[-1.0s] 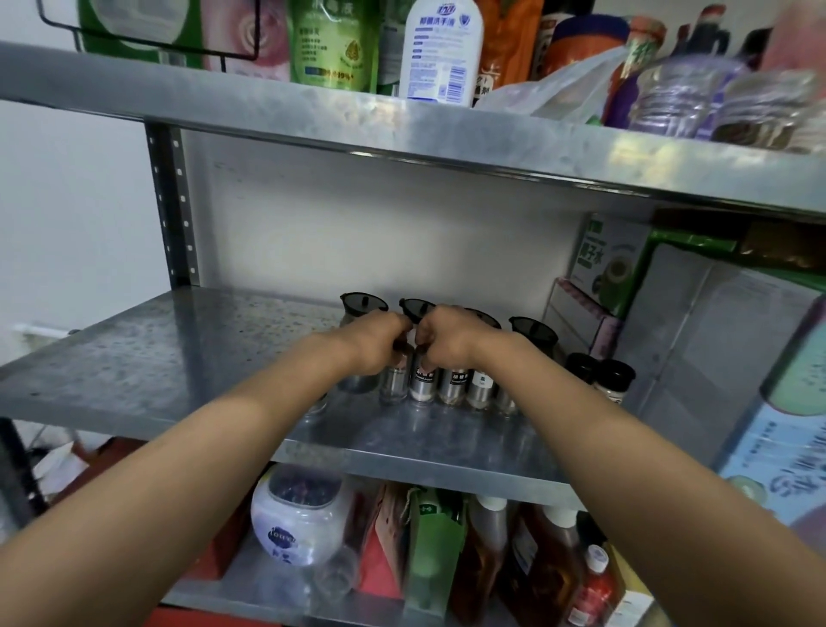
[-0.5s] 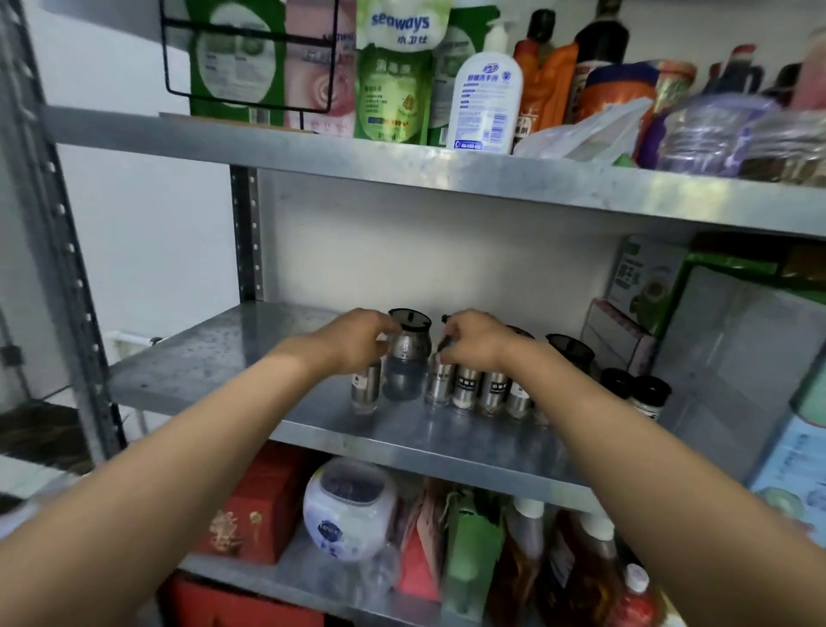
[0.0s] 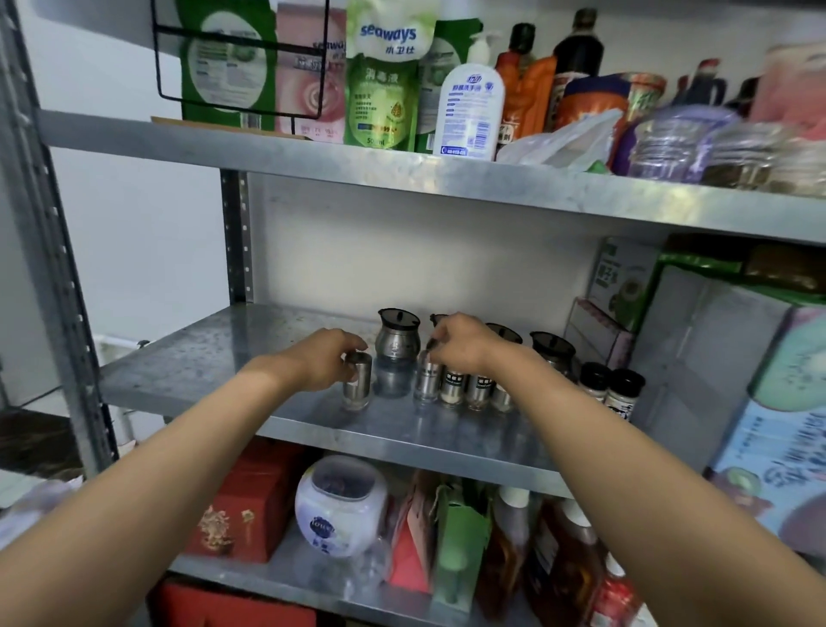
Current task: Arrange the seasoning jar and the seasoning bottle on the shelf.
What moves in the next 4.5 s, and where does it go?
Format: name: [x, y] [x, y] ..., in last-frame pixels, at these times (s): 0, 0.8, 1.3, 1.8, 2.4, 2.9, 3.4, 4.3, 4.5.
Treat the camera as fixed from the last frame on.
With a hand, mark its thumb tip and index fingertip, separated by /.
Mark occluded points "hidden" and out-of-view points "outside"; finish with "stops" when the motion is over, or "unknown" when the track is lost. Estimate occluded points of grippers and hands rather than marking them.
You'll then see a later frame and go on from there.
steel shaker with white label: [356, 380] [401, 373] stops
steel and glass cruet with black lid: [436, 327] [436, 327] [436, 327] [436, 327] [436, 327] [436, 327] [453, 344] stops
steel and glass cruet with black lid: [505, 340] [505, 340] [505, 340] [505, 340] [505, 350] [501, 347] [498, 349] stops
steel and glass cruet with black lid: [552, 356] [552, 356] [552, 356] [552, 356] [555, 348] [545, 339] stops
left hand: [351, 373]/[363, 349] [399, 373]/[403, 351] [387, 359]/[409, 331] [484, 307]/[491, 303] [497, 333]/[504, 334] [476, 316]/[480, 315] [452, 329]/[455, 328] [408, 307]/[409, 306] [392, 322]/[396, 323]
right hand: [431, 357]/[434, 345] [473, 337]/[475, 336] [526, 331]/[519, 326] [549, 326]/[561, 322] [541, 344]/[550, 341] [530, 328]/[536, 310] [507, 331]/[489, 327] [474, 312]/[466, 306] [462, 322]/[446, 317]

